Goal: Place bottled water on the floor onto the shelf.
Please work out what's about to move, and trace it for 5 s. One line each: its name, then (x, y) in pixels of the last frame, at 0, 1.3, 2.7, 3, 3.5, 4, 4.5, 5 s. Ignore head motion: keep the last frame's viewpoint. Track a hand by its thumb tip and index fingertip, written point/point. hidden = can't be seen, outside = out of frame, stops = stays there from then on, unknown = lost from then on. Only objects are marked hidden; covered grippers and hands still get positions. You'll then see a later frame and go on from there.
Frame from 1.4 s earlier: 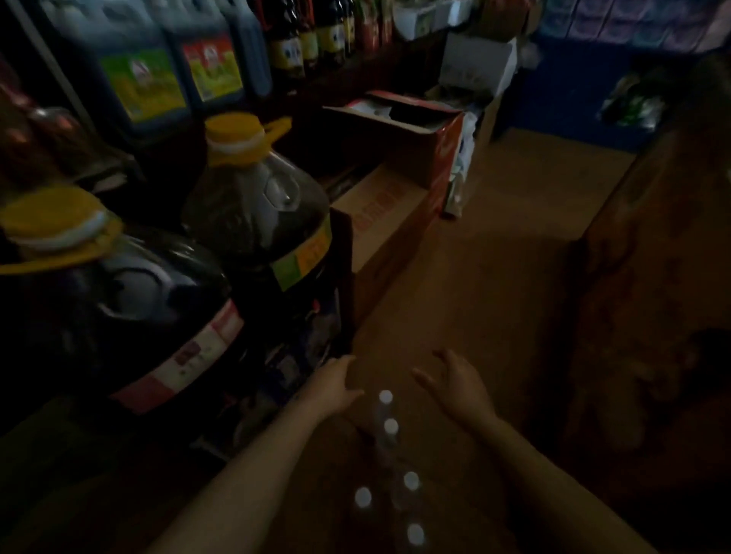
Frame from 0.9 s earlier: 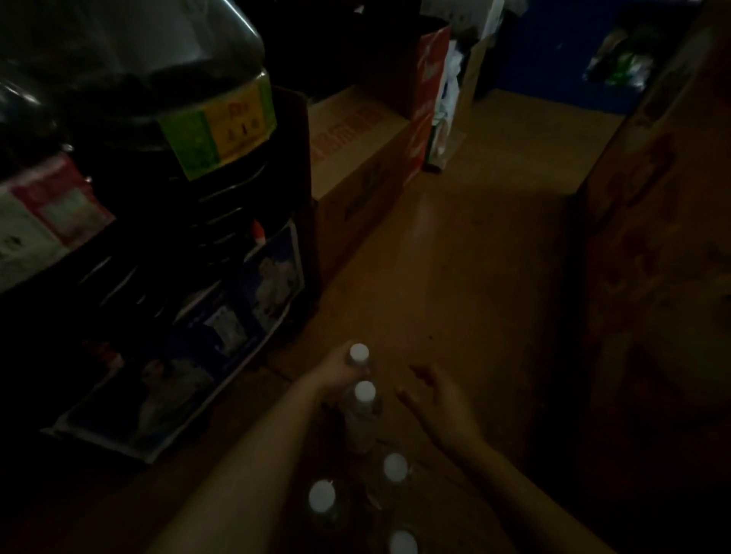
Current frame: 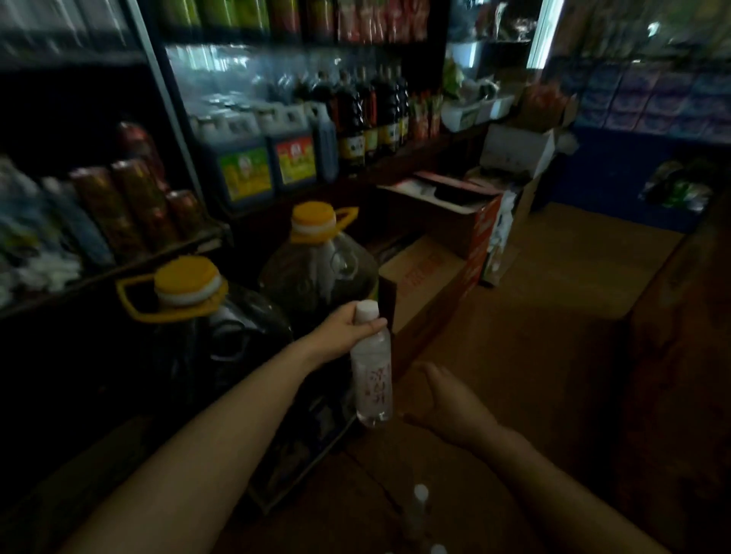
water bottle with red-lettered white label: (371, 368) hidden outside outside outside outside stops

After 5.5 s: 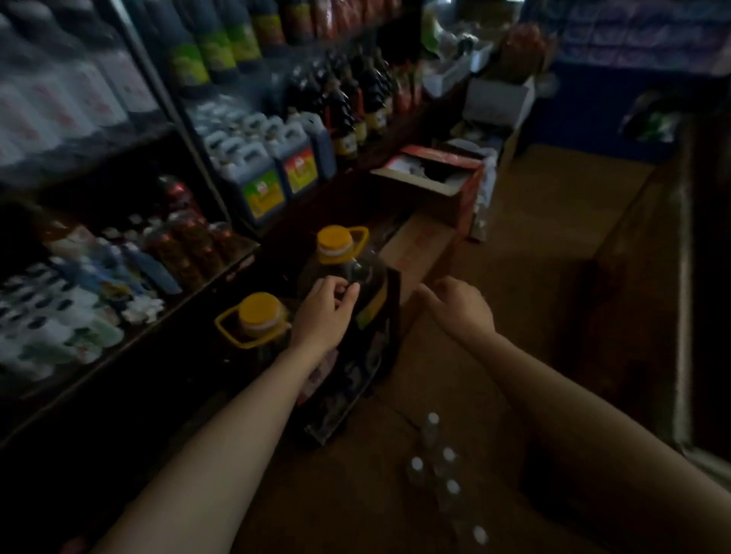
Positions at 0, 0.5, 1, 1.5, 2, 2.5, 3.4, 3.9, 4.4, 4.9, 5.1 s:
water bottle with red-lettered white label: (431, 433) (431, 433) (434, 431) (434, 410) (412, 342) (222, 215) outside outside outside outside outside
left hand: (355, 281)/(346, 284) (429, 424)/(418, 394) (440, 428)/(429, 407) (437, 391)/(430, 386) (409, 306)/(404, 308) (185, 107)/(192, 105) outside outside outside outside outside
right hand: (418, 282)/(430, 292) (456, 401)/(465, 394) (449, 423)/(457, 415) (454, 414)/(461, 407) (425, 363)/(438, 335) (259, 288)/(253, 254) outside outside outside outside outside

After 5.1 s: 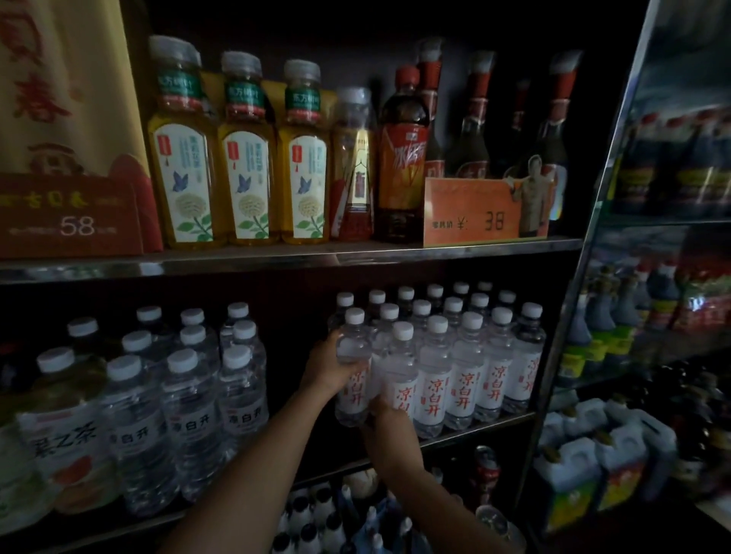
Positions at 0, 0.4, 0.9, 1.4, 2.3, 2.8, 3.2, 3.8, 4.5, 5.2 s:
water bottle with red-lettered white label: (353, 369) (355, 370) (339, 340) stops
left hand: (370, 362)/(355, 331) (356, 372)/(346, 360) (411, 440)/(385, 420) outside outside outside outside outside outside unknown
right hand: (369, 420)/(366, 408) (365, 439)/(377, 413) (467, 506)/(489, 472) outside unknown

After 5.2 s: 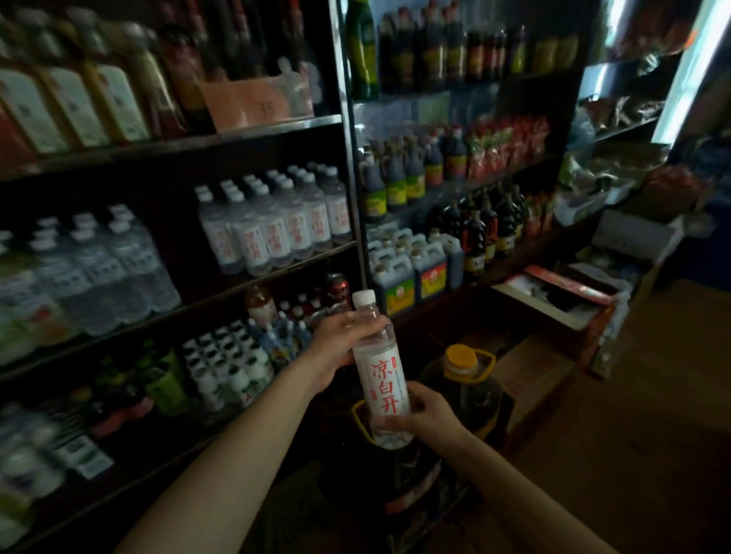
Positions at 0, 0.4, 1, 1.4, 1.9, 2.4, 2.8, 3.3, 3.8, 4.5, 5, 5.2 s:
water bottle with red-lettered white label: (382, 374) (290, 327) (235, 250) (225, 243) stops
left hand: (385, 323)/(385, 321) (286, 277)/(291, 277) (230, 212)/(229, 214) (226, 217)/(220, 214) (222, 212)/(214, 213) (215, 237)/(199, 237) (254, 290)/(238, 282) (316, 386)/(294, 361) (497, 514)/(474, 461) outside outside outside
right hand: (375, 426)/(388, 394) (289, 375)/(306, 348) (240, 284)/(252, 264) (233, 269)/(238, 257) (230, 263)/(236, 257) (237, 277)/(242, 267) (272, 285)/(283, 276) (338, 377)/(355, 354) (521, 510)/(536, 487) outside outside outside

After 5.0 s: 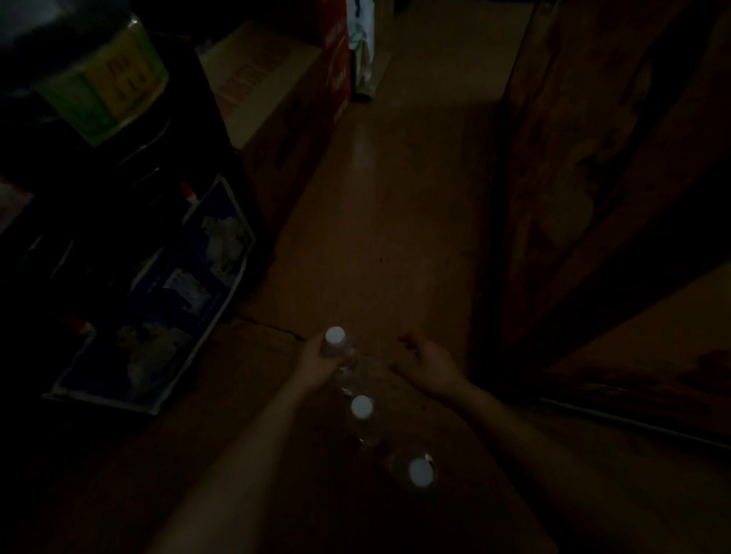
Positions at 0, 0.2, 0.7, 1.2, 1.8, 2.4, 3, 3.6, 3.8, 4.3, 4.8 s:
water bottle with black-lettered label: (344, 362) (323, 343) hidden hidden hidden hidden hidden hidden hidden hidden hidden
left hand: (353, 355)/(342, 336) (332, 330)/(323, 313) outside unknown
right hand: (388, 360)/(400, 334) (370, 353)/(387, 323) outside/(135, 28) unknown

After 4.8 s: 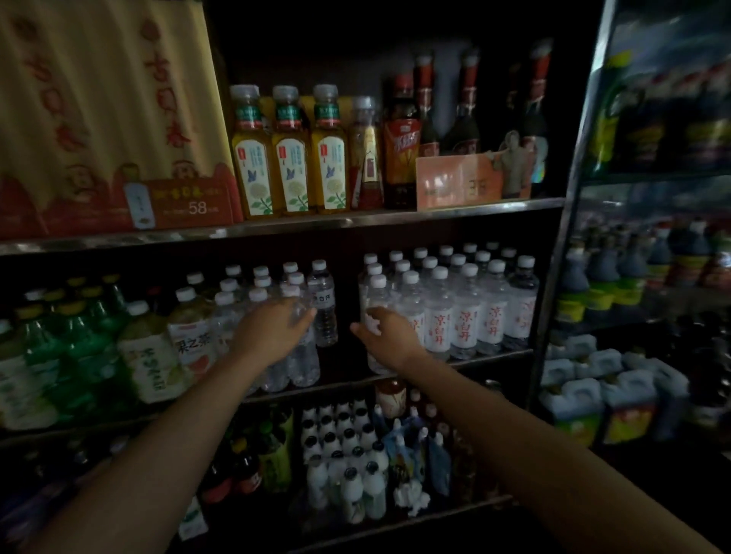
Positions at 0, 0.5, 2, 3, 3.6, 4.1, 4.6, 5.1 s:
water bottle with black-lettered label: hidden hidden outside outside outside (496, 545) (368, 362) (334, 322)
left hand: (314, 307)/(299, 298) (433, 509)/(412, 468) outside outside outside (497, 416)/(476, 390) (378, 315)/(363, 305) (343, 294)/(333, 279)
right hand: (354, 323)/(368, 308) (554, 553)/(572, 532) outside outside outside (449, 531)/(458, 464) (352, 391)/(363, 370) (327, 346)/(342, 336)

